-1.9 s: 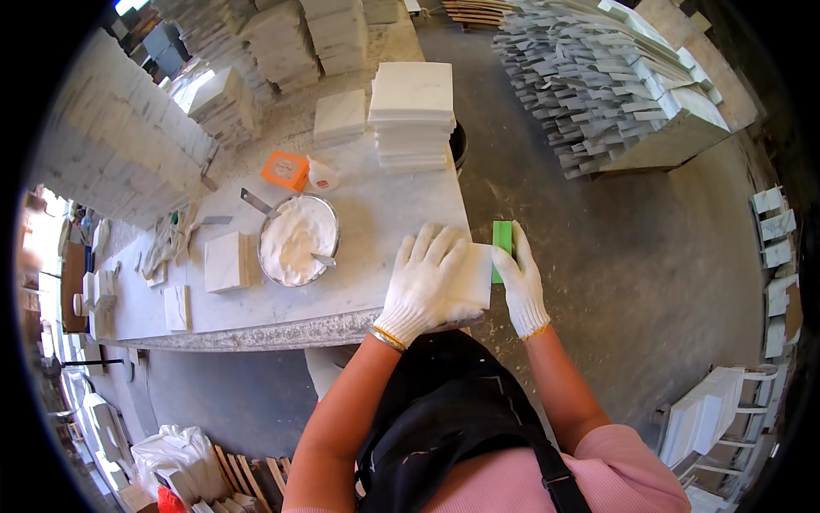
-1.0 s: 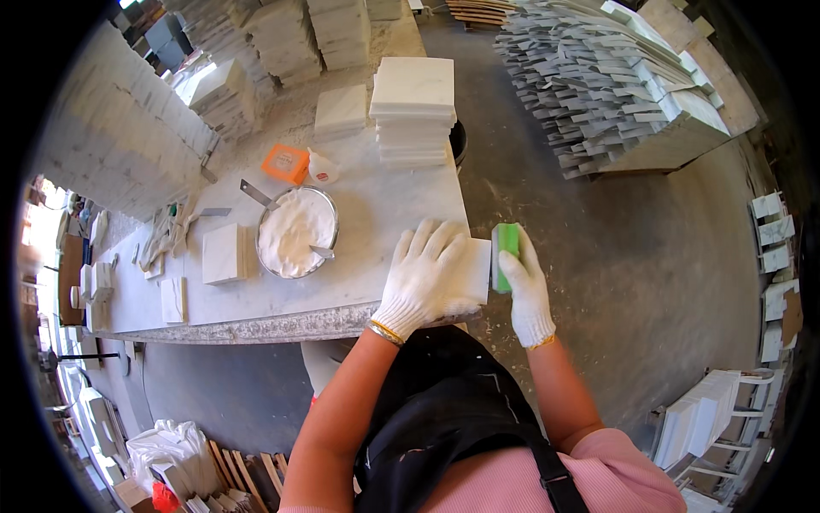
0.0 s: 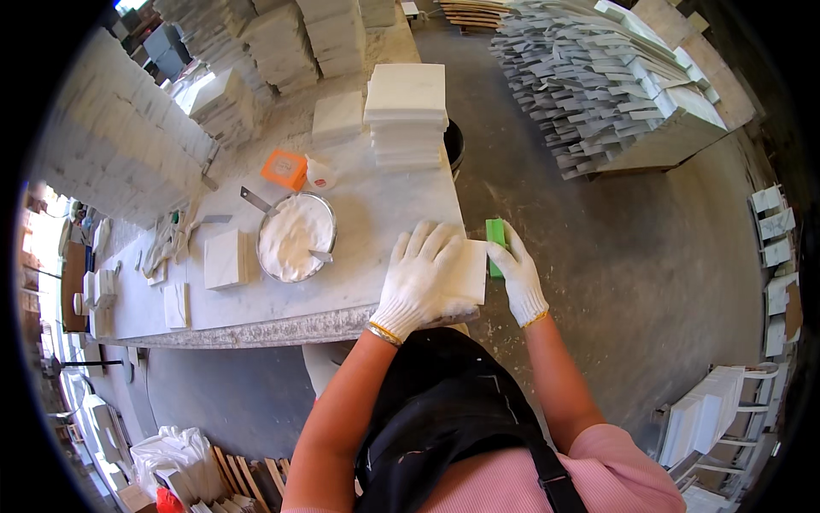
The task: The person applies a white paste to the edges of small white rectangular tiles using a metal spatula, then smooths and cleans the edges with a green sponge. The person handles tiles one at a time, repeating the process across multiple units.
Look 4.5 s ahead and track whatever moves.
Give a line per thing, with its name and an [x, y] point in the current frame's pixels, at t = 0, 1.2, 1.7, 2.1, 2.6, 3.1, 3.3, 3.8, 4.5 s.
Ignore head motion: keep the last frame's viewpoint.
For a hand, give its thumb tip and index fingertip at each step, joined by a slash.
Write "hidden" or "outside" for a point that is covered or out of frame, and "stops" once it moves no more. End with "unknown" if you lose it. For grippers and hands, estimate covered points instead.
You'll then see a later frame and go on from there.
white square marble tile: [457, 272] [456, 272] [458, 273] [459, 269] [464, 269] [428, 280] [424, 304] [432, 345] [382, 298]
green sponge block: [496, 246] [496, 245] [496, 250] [492, 252] [491, 194] [404, 203] stops
left hand: [467, 301]/[459, 240] [466, 298]/[459, 239] [467, 298]/[459, 242] [468, 300]/[459, 238] [485, 299]/[458, 241] [439, 313]/[402, 257] [433, 331]/[423, 284] [406, 392]/[439, 331] [382, 308]/[376, 293]
right hand: [494, 246]/[505, 223] [485, 249]/[508, 220] [494, 245]/[499, 227] [498, 244]/[497, 228] [490, 193]/[494, 172] [433, 235]/[435, 194] [427, 278]/[427, 233] [462, 324]/[447, 283] [413, 295]/[398, 274]

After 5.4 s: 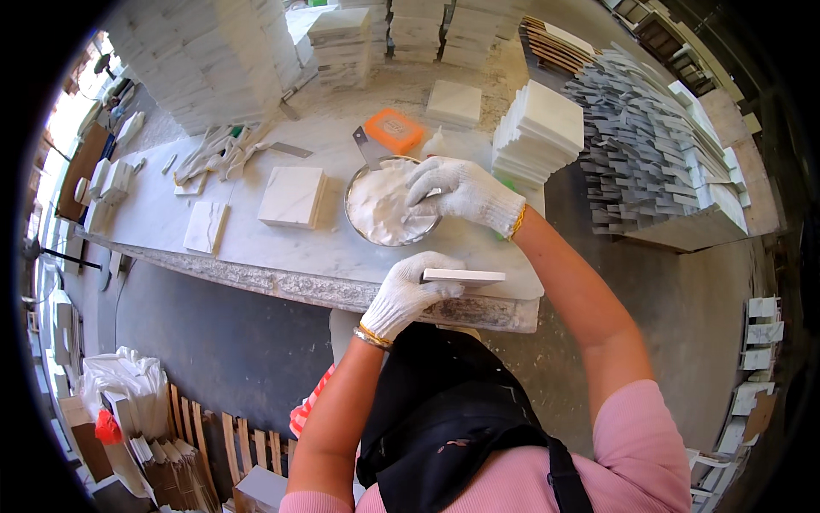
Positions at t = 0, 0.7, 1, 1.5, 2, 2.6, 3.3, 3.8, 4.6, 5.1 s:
white square marble tile: [463, 277] [479, 273] [476, 272] [475, 272] [480, 271] [480, 270] [482, 271] [483, 271] [477, 269] [477, 267]
small flat metal spatula blade: [420, 210] [528, 251] [500, 266] [505, 270] [509, 267] [506, 267] [507, 264] [522, 269] [512, 261] [513, 260]
left hand: [456, 292]/[456, 272] [474, 287]/[474, 266] [474, 287]/[470, 268] [477, 287]/[472, 266] [475, 286]/[473, 265] [476, 286]/[475, 265] [474, 281]/[476, 265] [478, 282]/[476, 265] [477, 280]/[472, 260] [478, 280]/[474, 258]
right hand: [423, 212]/[416, 203] [535, 252]/[518, 234] [514, 266]/[499, 256] [520, 274]/[504, 262] [525, 275]/[513, 260] [524, 272]/[510, 259] [519, 274]/[515, 257] [533, 279]/[527, 258] [521, 275]/[518, 252] [519, 275]/[518, 252]

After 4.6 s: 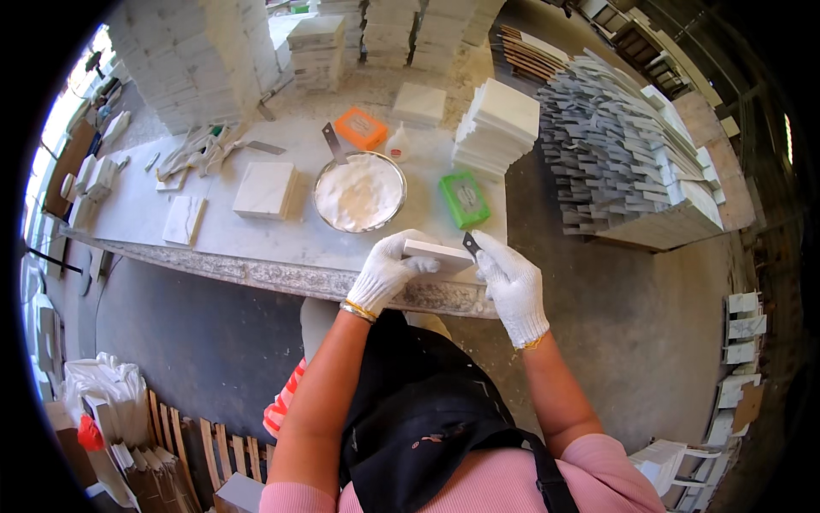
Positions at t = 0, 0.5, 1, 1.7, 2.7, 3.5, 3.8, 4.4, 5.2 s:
white square marble tile: [439, 256] [440, 255] [440, 255] [447, 253] [471, 271] [482, 269] stops
small flat metal spatula blade: [471, 245] [473, 245] [476, 248] [510, 250] [496, 285] [496, 265] [499, 284] stops
left hand: [439, 267]/[435, 249] [440, 267]/[437, 247] [439, 265]/[435, 248] [443, 263]/[438, 248] [482, 287]/[483, 247] [472, 302]/[485, 248] stops
right hand: [481, 259]/[478, 237] [480, 260]/[478, 238] [484, 261]/[479, 240] [510, 269]/[514, 240] [505, 294]/[502, 292] [508, 273]/[500, 259] [511, 294]/[502, 278] stops

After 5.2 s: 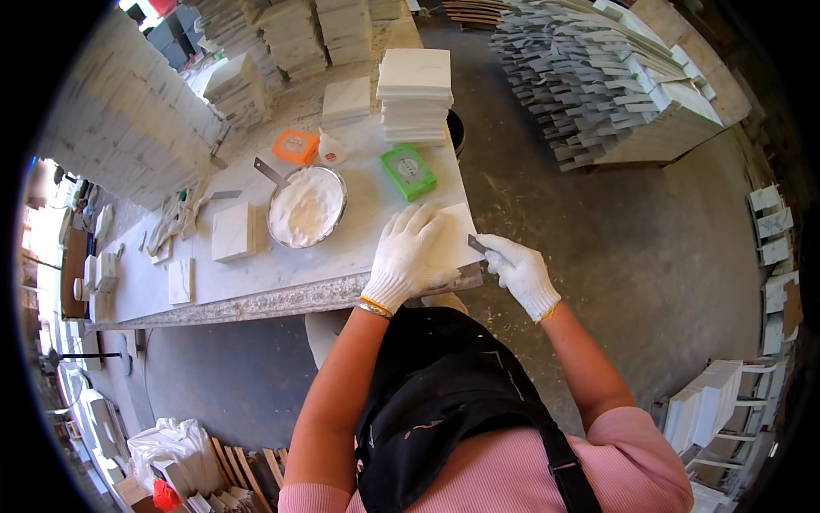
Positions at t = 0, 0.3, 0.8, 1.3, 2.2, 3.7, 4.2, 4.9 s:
small flat metal spatula blade: [478, 245] [465, 250] [475, 243] [461, 250] [461, 257] [530, 278] [516, 275] [513, 273]
left hand: [449, 269]/[443, 221] [450, 268]/[444, 221] [450, 267]/[445, 220] [450, 267]/[444, 220] [456, 266]/[447, 215] [464, 254]/[446, 236] [468, 259]/[474, 237] [442, 281]/[440, 232]
right hand: [489, 257]/[480, 239] [477, 264]/[469, 247] [484, 256]/[476, 238] [472, 262]/[462, 246] [473, 265]/[464, 248] [525, 301]/[526, 268] [518, 294]/[511, 279] [512, 294]/[508, 280]

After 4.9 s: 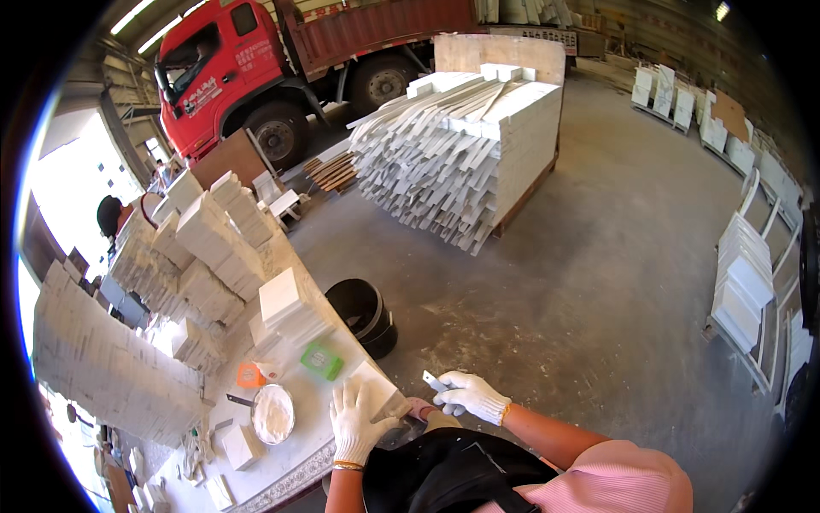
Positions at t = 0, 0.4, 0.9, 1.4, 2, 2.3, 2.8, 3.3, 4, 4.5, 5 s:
white square marble tile: [368, 391] [364, 392] [387, 406] [395, 402] [405, 422] [413, 427] [400, 427] [362, 450] [331, 472] [321, 472] [341, 468]
small flat metal spatula blade: [434, 382] [435, 381] [402, 388] [412, 375] [410, 388] [399, 347] [411, 356] [346, 397] [295, 420] [302, 415] [272, 405]
left hand: [390, 418]/[364, 388] [390, 406]/[358, 370] [387, 419]/[406, 401] [388, 420]/[395, 400] [390, 423]/[392, 408] [396, 427]/[398, 413] [385, 429]/[386, 414] [341, 454]/[355, 434] [326, 481]/[323, 466] [327, 482]/[319, 471] [328, 475]/[330, 461]
right hand: [442, 397]/[437, 389] [439, 391]/[435, 387] [412, 404]/[401, 385] [413, 390]/[416, 386] [413, 407]/[400, 365] [404, 360]/[401, 339] [423, 359]/[423, 361] [352, 384]/[352, 379] [313, 421]/[304, 412] [320, 415]/[317, 410] [285, 410]/[278, 403]

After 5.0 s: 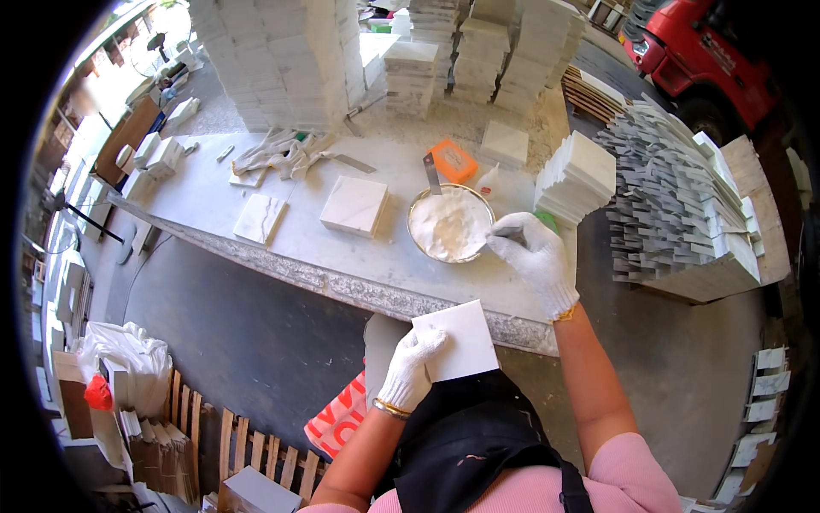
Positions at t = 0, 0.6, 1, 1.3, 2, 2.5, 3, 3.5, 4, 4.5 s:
white square marble tile: [456, 340] [469, 333] [535, 311] [550, 308] stops
green sponge block: [546, 222] [539, 230] [568, 253] [590, 304] [574, 297] [570, 292] [572, 303] [571, 294] [568, 289] [564, 294]
small flat metal spatula blade: [502, 233] [452, 235] stops
left hand: [440, 335]/[445, 320] [453, 327]/[456, 316] [536, 301]/[533, 291] [554, 301]/[548, 292] [539, 336]/[555, 287] [547, 331]/[558, 287] [546, 332]/[560, 286] stops
right hand: [491, 244]/[493, 232] [525, 235]/[536, 209] [574, 263]/[581, 239] [607, 309]/[600, 290] [580, 304]/[583, 285] [577, 301]/[583, 282] [578, 310]/[585, 287] [575, 303]/[581, 281] [570, 305]/[582, 280] [565, 308]/[579, 284]

